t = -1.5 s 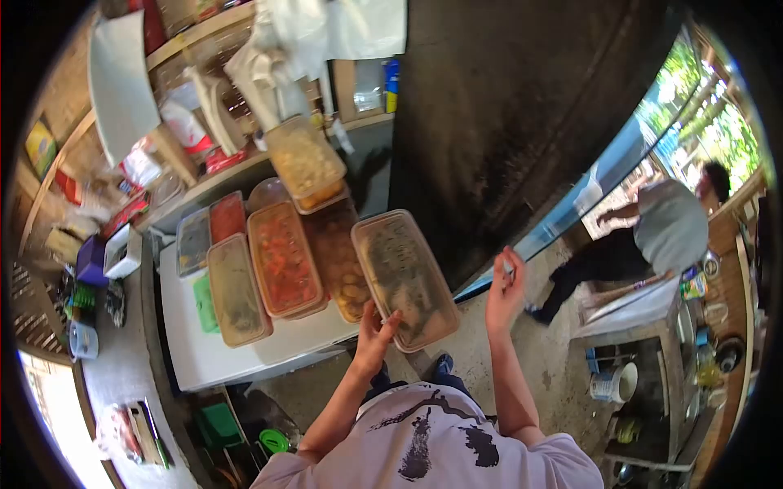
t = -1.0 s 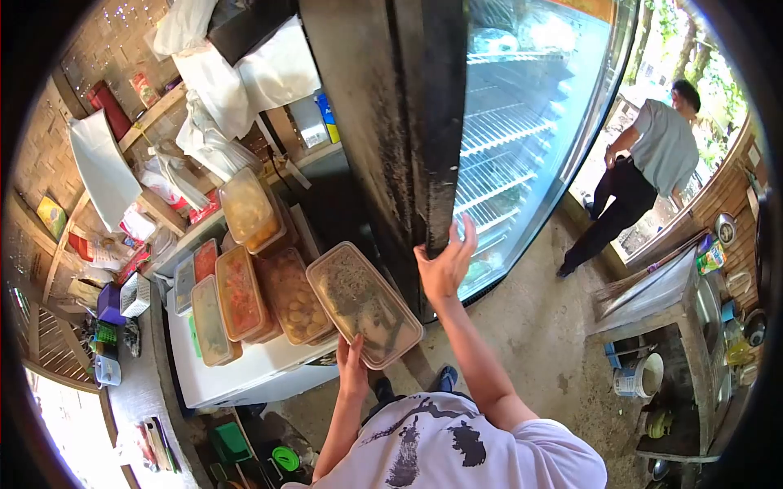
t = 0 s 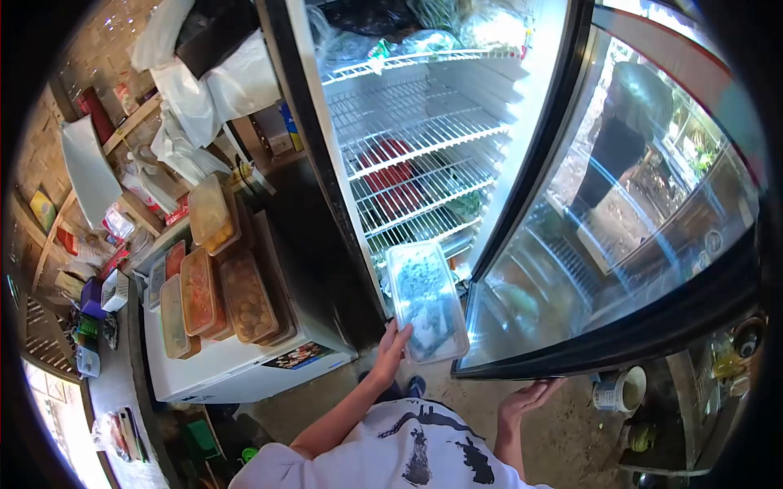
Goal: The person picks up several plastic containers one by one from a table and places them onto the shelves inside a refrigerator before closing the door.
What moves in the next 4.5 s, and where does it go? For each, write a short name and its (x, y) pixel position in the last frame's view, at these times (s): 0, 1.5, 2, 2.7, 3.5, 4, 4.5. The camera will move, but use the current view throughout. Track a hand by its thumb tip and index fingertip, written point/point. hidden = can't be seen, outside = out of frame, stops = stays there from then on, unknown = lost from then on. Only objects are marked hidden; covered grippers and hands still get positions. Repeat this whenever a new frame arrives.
clear container of dark green food: (427, 302) (449, 160) (441, 154) hidden hidden hidden hidden
glass refrigerator door: (606, 226) (606, 251) stops
left hand: (407, 328)/(407, 316) (444, 166)/(436, 166) (439, 162)/(435, 161) (448, 172)/(445, 170) (238, 347)/(242, 347) (240, 335)/(245, 338) (235, 330)/(239, 332)
right hand: (543, 387)/(564, 368) (470, 160)/(470, 163) (457, 149)/(461, 147) (482, 160)/(475, 157) (301, 304)/(300, 304) (262, 313)/(273, 305) (264, 310)/(269, 307)

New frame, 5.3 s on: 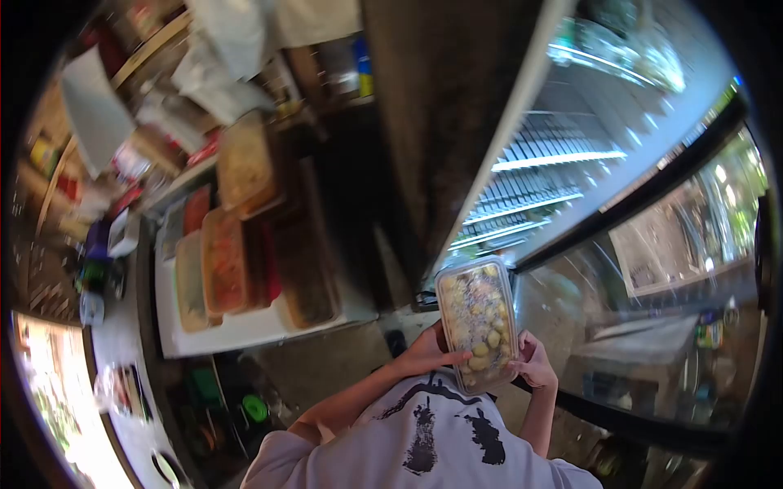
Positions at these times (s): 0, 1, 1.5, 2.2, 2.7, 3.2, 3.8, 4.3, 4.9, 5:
clear container of round yellow food: (477, 324) (574, 166) (563, 143) (550, 128) (535, 123) hidden hidden hidden hidden hidden
clear container of yellow-green food: (306, 281) (306, 281) (306, 281) (306, 281) (306, 281) (306, 281) (301, 271) (299, 270) (356, 309) (376, 311)
left hand: (469, 354)/(468, 320) (574, 188)/(553, 161) (566, 171)/(547, 145) (555, 157)/(540, 141) (546, 170)/(531, 157) (382, 303)/(381, 306) (291, 315)/(293, 321) (297, 315)/(303, 318) (321, 315)/(328, 305) (340, 317)/(344, 305)
right hand: (507, 366)/(522, 347) (590, 189)/(584, 184) (582, 164)/(581, 162) (565, 135)/(563, 131) (557, 145)/(552, 140) (454, 279)/(451, 283) (328, 304)/(338, 294) (327, 301)/(336, 294) (406, 312)/(409, 304) (429, 315)/(430, 305)

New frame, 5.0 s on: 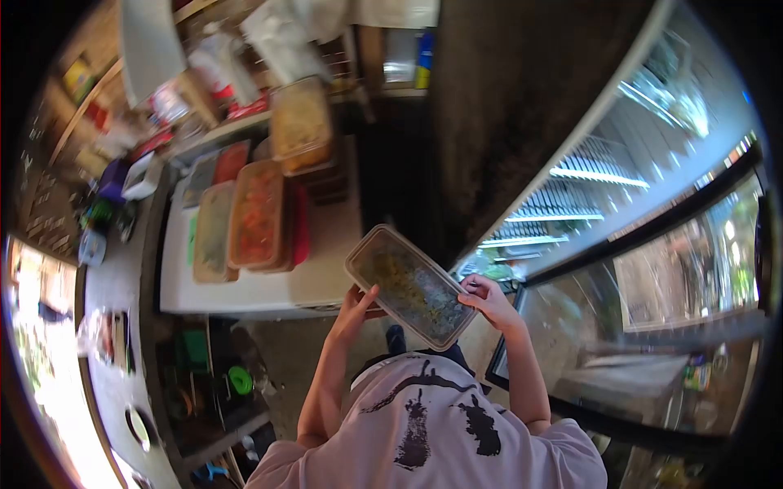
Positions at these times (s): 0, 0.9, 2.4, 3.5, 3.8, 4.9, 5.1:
clear container of yellow-green food: (411, 287) (554, 268) (540, 159) hidden hidden hidden hidden
clear container of pale yellow chunks: (302, 123) (302, 123) (302, 123) (302, 123) (296, 121) (364, 207) (409, 263)
left hand: (375, 287)/(376, 279) (538, 260)/(527, 251) (535, 170)/(525, 166) (309, 272)/(327, 270) (286, 191)/(292, 186) (293, 215)/(316, 204) (332, 245)/(349, 238)
right hand: (461, 298)/(463, 289) (586, 313)/(576, 297) (563, 165)/(564, 174) (393, 241)/(385, 243) (326, 142)/(331, 146) (431, 233)/(417, 223) (490, 281)/(474, 259)

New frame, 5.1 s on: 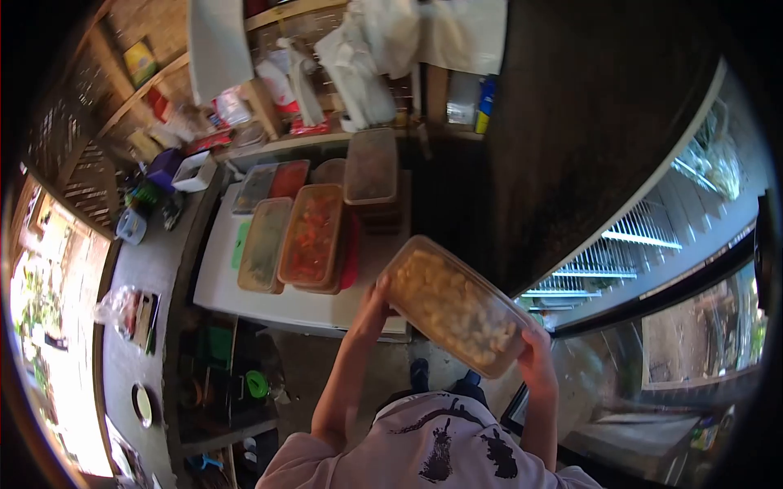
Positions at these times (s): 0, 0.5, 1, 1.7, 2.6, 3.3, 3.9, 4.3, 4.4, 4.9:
clear container of pale yellow chunks: (455, 306) (559, 360) (610, 317) (630, 229) (607, 195) stops
left hand: (387, 279)/(401, 274) (521, 341)/(522, 335) (579, 268)/(575, 280) (615, 264)/(602, 232) (594, 233)/(577, 212) (591, 254)/(576, 246) (401, 254)/(402, 254) (359, 202)/(348, 198) (367, 199)/(353, 194) (375, 200)/(351, 194)
right hand: (527, 331)/(515, 309) (590, 378)/(574, 372) (630, 339)/(614, 332) (644, 252)/(630, 246) (600, 228)/(613, 220) (604, 247)/(607, 242) (465, 316)/(466, 328) (391, 195)/(401, 193) (388, 187)/(399, 187) (391, 179)/(394, 184)

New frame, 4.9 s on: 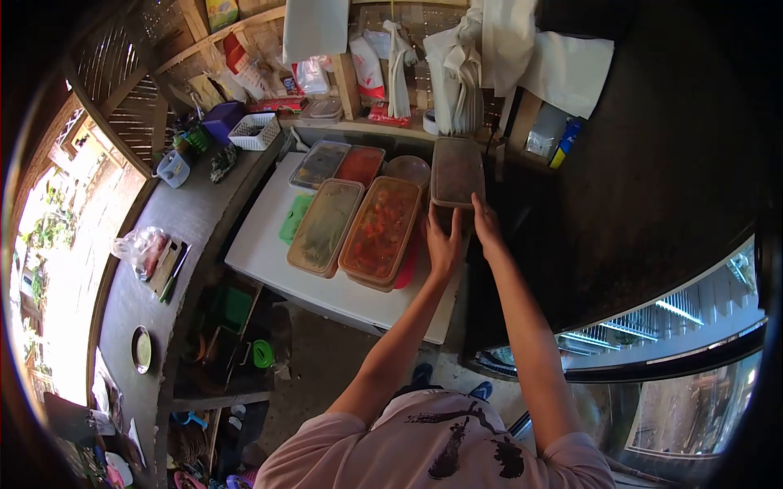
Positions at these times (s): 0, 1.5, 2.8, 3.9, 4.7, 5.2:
frosted container of brownish food: (458, 172) (602, 378) (604, 257) hidden hidden hidden
left hand: (459, 212)/(433, 199) (592, 372)/(582, 338) (599, 270)/(593, 266) (615, 351)/(622, 327) (440, 218)/(430, 215) (443, 215)/(435, 216)
right hand: (474, 195)/(472, 199) (626, 412)/(616, 399) (618, 286)/(621, 282) (620, 323)/(619, 316) (492, 279)/(489, 275) (464, 218)/(468, 221)

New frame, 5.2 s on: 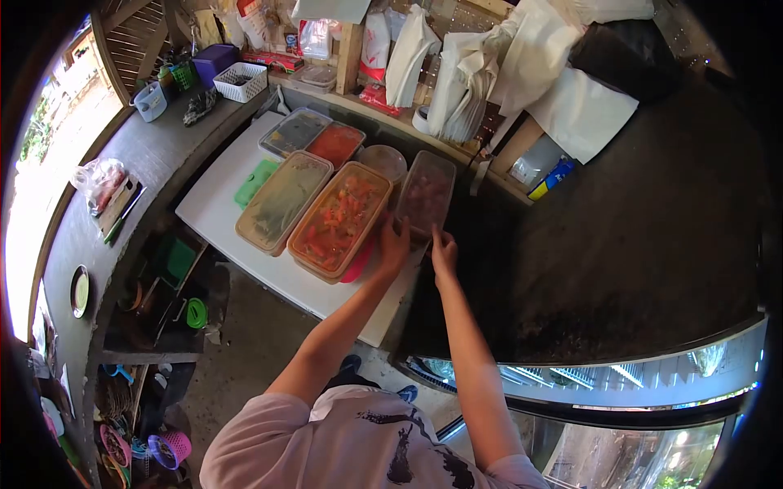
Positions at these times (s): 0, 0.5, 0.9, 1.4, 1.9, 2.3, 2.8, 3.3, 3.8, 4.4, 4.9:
clear container of purple-red pieces: (426, 193) (435, 198) (450, 270) (474, 397) (519, 433) (557, 387) (557, 387) (584, 348) (578, 316) (585, 298) (573, 293)
left hand: (408, 218)/(399, 216) (425, 223)/(411, 214) (420, 235)/(417, 238) (436, 348)/(440, 347) (510, 397)/(506, 395) (534, 409)/(535, 387) (535, 407)/(538, 387) (568, 352)/(566, 343) (553, 300)/(545, 292) (574, 296)/(575, 297) (559, 284)/(559, 282)
right hand: (430, 227)/(433, 230) (452, 228)/(452, 231) (472, 324)/(474, 322) (497, 424)/(494, 415) (524, 452)/(520, 445) (557, 412)/(553, 401) (584, 368)/(572, 359) (589, 364)/(587, 351) (578, 348)/(587, 335) (564, 319)/(573, 316) (573, 320)/(580, 315)

